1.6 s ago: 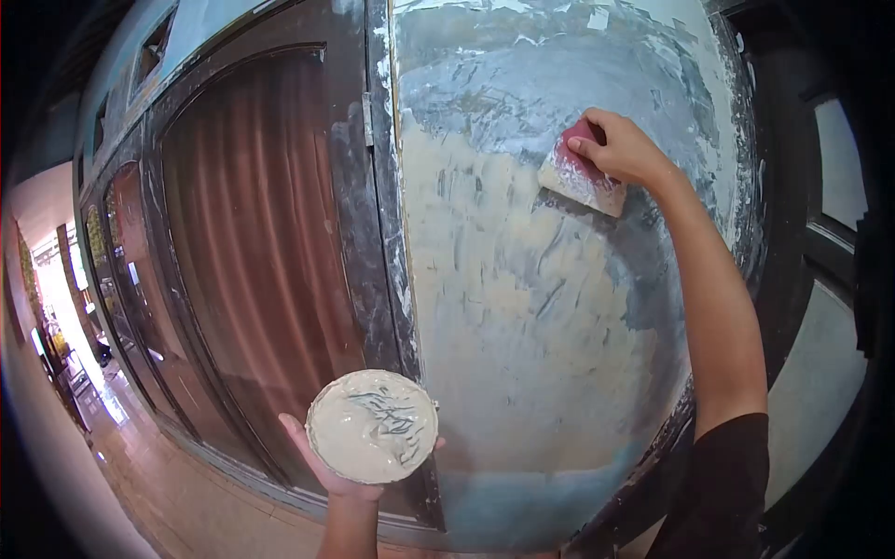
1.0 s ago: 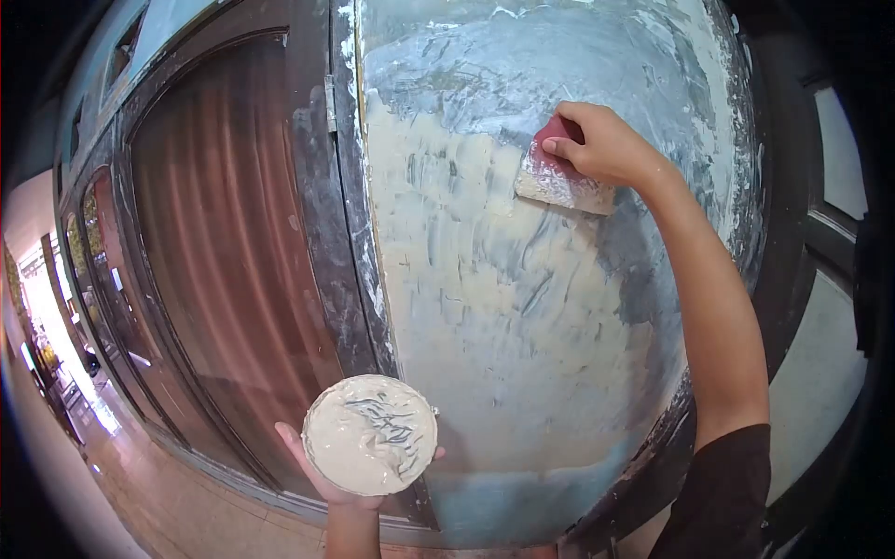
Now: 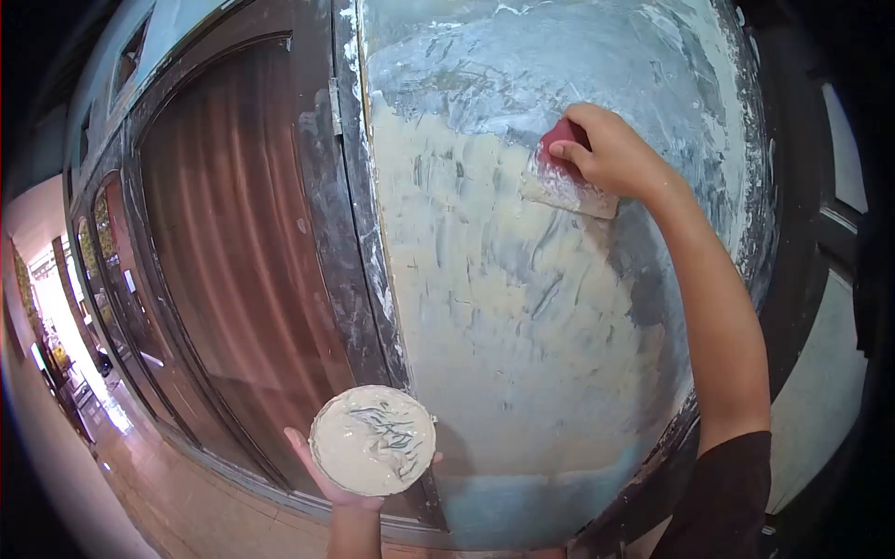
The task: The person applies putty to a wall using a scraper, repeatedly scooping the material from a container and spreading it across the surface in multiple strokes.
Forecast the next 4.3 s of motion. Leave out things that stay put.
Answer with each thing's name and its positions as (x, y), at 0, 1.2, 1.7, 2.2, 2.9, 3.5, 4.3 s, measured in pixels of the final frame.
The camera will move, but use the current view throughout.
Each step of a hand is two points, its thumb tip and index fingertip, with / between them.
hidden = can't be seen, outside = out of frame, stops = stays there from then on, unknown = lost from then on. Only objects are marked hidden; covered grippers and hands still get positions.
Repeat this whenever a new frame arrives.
red putty scraper: (569, 172) (579, 163) (572, 176) (562, 183) (416, 353) (418, 428) (430, 439)
round container of putty: (372, 440) (350, 443) (346, 442) (335, 448) (365, 438) (359, 439) (377, 436)
left hand: (287, 430)/(362, 391) (265, 435)/(334, 392) (260, 435)/(326, 391) (251, 445)/(312, 398) (266, 426)/(342, 382) (272, 423)/(337, 385) (295, 418)/(363, 384)
right hand: (556, 141)/(574, 132) (574, 125)/(587, 121) (564, 148)/(577, 140) (553, 157)/(571, 148) (475, 373)/(451, 375) (462, 466)/(437, 457) (466, 479)/(451, 469)

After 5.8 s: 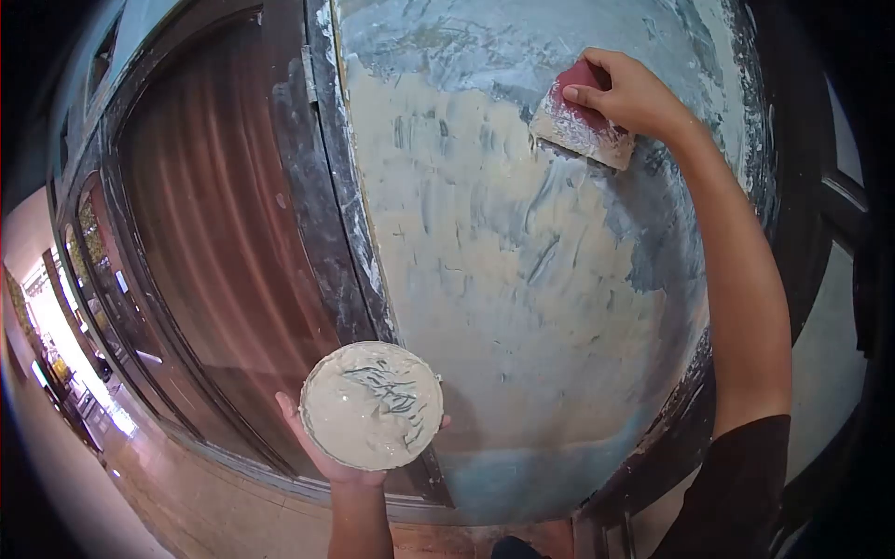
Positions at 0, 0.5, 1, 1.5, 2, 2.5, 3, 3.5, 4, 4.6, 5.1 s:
red putty scraper: (582, 119) (581, 126) (580, 128) (576, 125) (576, 125) (575, 136) (568, 134) (565, 105) (524, 371) (523, 385) (513, 390)
round container of putty: (371, 405) (381, 409) (387, 414) (384, 427) (404, 439) (358, 471) (350, 459) (383, 436) (414, 419) (429, 420) (436, 420)
left hand: (285, 400)/(350, 357) (297, 398)/(360, 356) (298, 408)/(357, 367) (297, 426)/(355, 382) (306, 445)/(378, 385) (251, 483)/(320, 412) (242, 470)/(311, 398) (262, 438)/(340, 369) (305, 411)/(377, 356) (318, 407)/(395, 353) (321, 407)/(404, 352)
right hand: (566, 93)/(586, 87) (564, 97)/(582, 88) (565, 97)/(581, 87) (567, 92)/(582, 82) (566, 99)/(577, 86) (560, 106)/(575, 93) (551, 107)/(565, 94) (591, 95)/(582, 61) (570, 411)/(564, 402) (566, 424)/(558, 420) (554, 425)/(546, 412)

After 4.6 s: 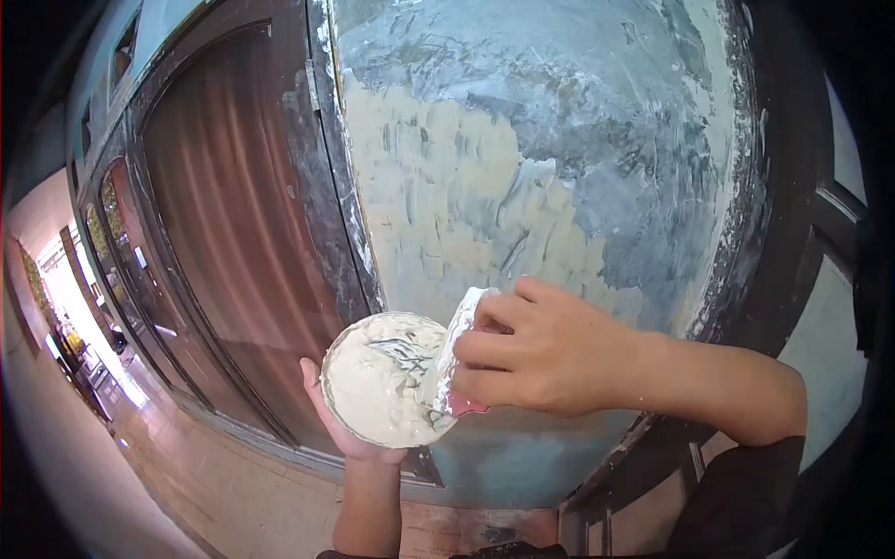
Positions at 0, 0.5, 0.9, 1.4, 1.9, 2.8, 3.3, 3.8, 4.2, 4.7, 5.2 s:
red putty scraper: (456, 354) (448, 356) (447, 345) (442, 329) (448, 317) (478, 298) (577, 106) (567, 113) stops
round container of putty: (392, 380) (397, 381) (392, 378) (392, 367) (392, 359) (432, 348) (424, 353) (406, 362) (434, 358) (433, 384) (428, 384)
left hand: (304, 361)/(368, 322) (307, 362)/(375, 322) (304, 361)/(371, 321) (308, 346)/(376, 309) (313, 336)/(382, 304) (349, 318)/(425, 286) (332, 334)/(407, 294) (321, 354)/(387, 311) (359, 350)/(419, 311) (355, 387)/(406, 340) (344, 387)/(401, 338)
right hand: (491, 392)/(485, 388) (482, 392)/(473, 378) (496, 363)/(467, 354) (480, 341)/(471, 331) (471, 352)/(467, 338) (517, 316)/(521, 309) (575, 73)/(568, 58) (567, 95)/(558, 79) (567, 87)/(561, 70) (567, 82)/(560, 62) (560, 92)/(556, 70)

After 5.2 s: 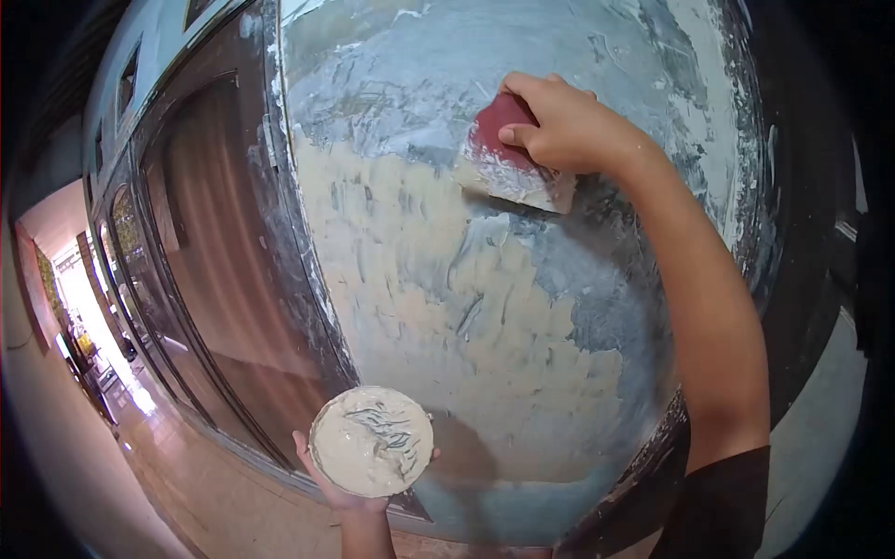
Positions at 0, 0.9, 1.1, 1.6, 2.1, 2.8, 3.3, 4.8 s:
red putty scraper: (513, 158) (519, 160) (514, 168) (521, 162) (532, 148) (516, 182) (514, 189) (535, 155)
round container of putty: (371, 442) (308, 471) (294, 474) (299, 466) (304, 467) (313, 469) (300, 472) (294, 478)
left hand: (292, 435)/(346, 396) (243, 463)/(294, 430) (234, 466)/(276, 432) (237, 461)/(279, 426) (241, 461)/(286, 427) (248, 462)/(295, 427) (237, 466)/(284, 431) (232, 468)/(276, 435)
right hand: (508, 134)/(507, 107) (513, 138)/(520, 111) (506, 136)/(512, 117) (516, 135)/(527, 120) (527, 123)/(537, 112) (508, 159)/(522, 128) (512, 162)/(524, 139) (539, 123)/(563, 106)

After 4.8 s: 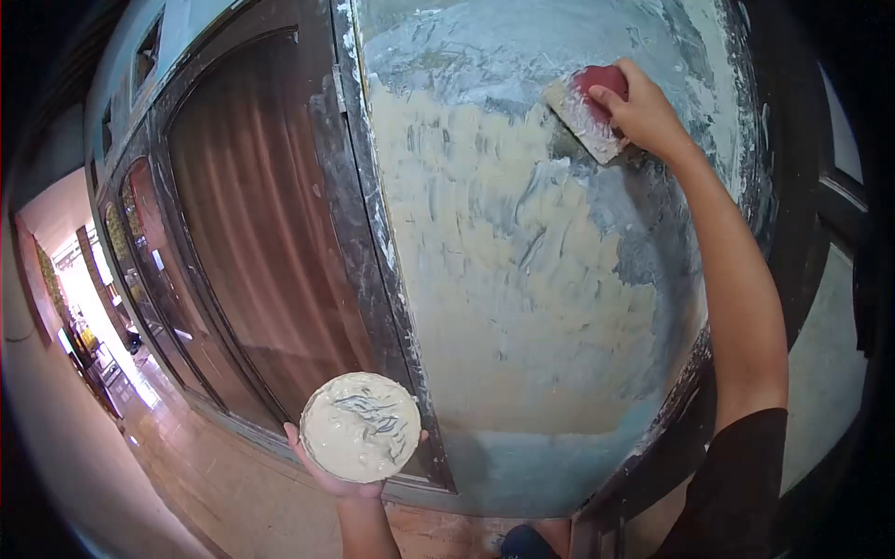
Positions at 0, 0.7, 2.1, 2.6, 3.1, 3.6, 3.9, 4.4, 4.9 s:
red putty scraper: (589, 113) (472, 374) (482, 373) (508, 289) (601, 137) (601, 136) (601, 140) (604, 128) (604, 126)
round container of putty: (361, 428) (407, 413) (445, 419) (448, 413) (428, 403) (412, 402) (412, 405) (405, 418) (405, 418)
left hand: (287, 425)/(340, 381) (320, 398)/(380, 357) (362, 400)/(426, 367) (368, 395)/(438, 361) (351, 386)/(417, 353) (336, 389)/(399, 356) (333, 392)/(401, 359) (329, 404)/(389, 368) (327, 408)/(382, 371)
right hand: (594, 89)/(609, 77) (500, 409)/(496, 400) (500, 409)/(501, 391) (548, 308)/(546, 296) (609, 120)/(605, 102) (608, 115)/(610, 105) (603, 119)/(604, 102) (610, 108)/(611, 97) (603, 102)/(598, 77)

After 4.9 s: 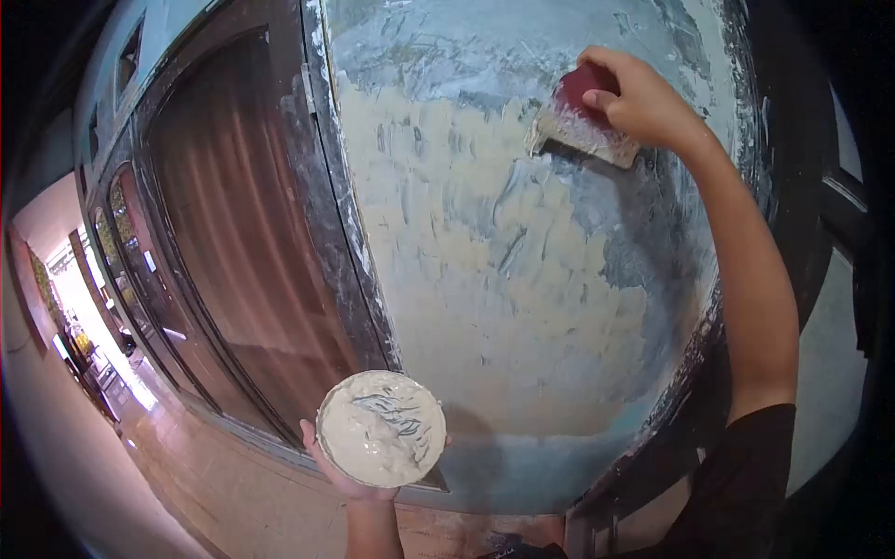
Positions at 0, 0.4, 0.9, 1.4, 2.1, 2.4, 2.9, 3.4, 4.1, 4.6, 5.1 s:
red putty scraper: (589, 119) (600, 114) (583, 103) (575, 135) (583, 109) (589, 97) (579, 112) (576, 132) (607, 103) (583, 188) (533, 311)
round container of putty: (380, 429) (400, 415) (413, 420) (411, 418) (402, 415) (399, 414) (397, 408) (403, 402) (412, 400) (423, 396) (466, 376)
left hand: (302, 419)/(357, 380) (317, 409)/(376, 365) (329, 421)/(386, 372) (327, 422)/(384, 373) (320, 419)/(378, 369) (318, 416)/(376, 367) (319, 409)/(375, 362) (323, 404)/(379, 357) (329, 398)/(390, 352) (336, 392)/(403, 346) (375, 359)/(442, 319)
right hand: (587, 92)/(582, 66) (592, 90)/(582, 65) (585, 78)/(575, 49) (574, 112)/(562, 80) (579, 87)/(567, 55) (590, 74)/(580, 42) (577, 90)/(568, 57) (577, 124)/(564, 90) (608, 92)/(608, 59) (620, 130)/(610, 124) (559, 359)/(552, 347)

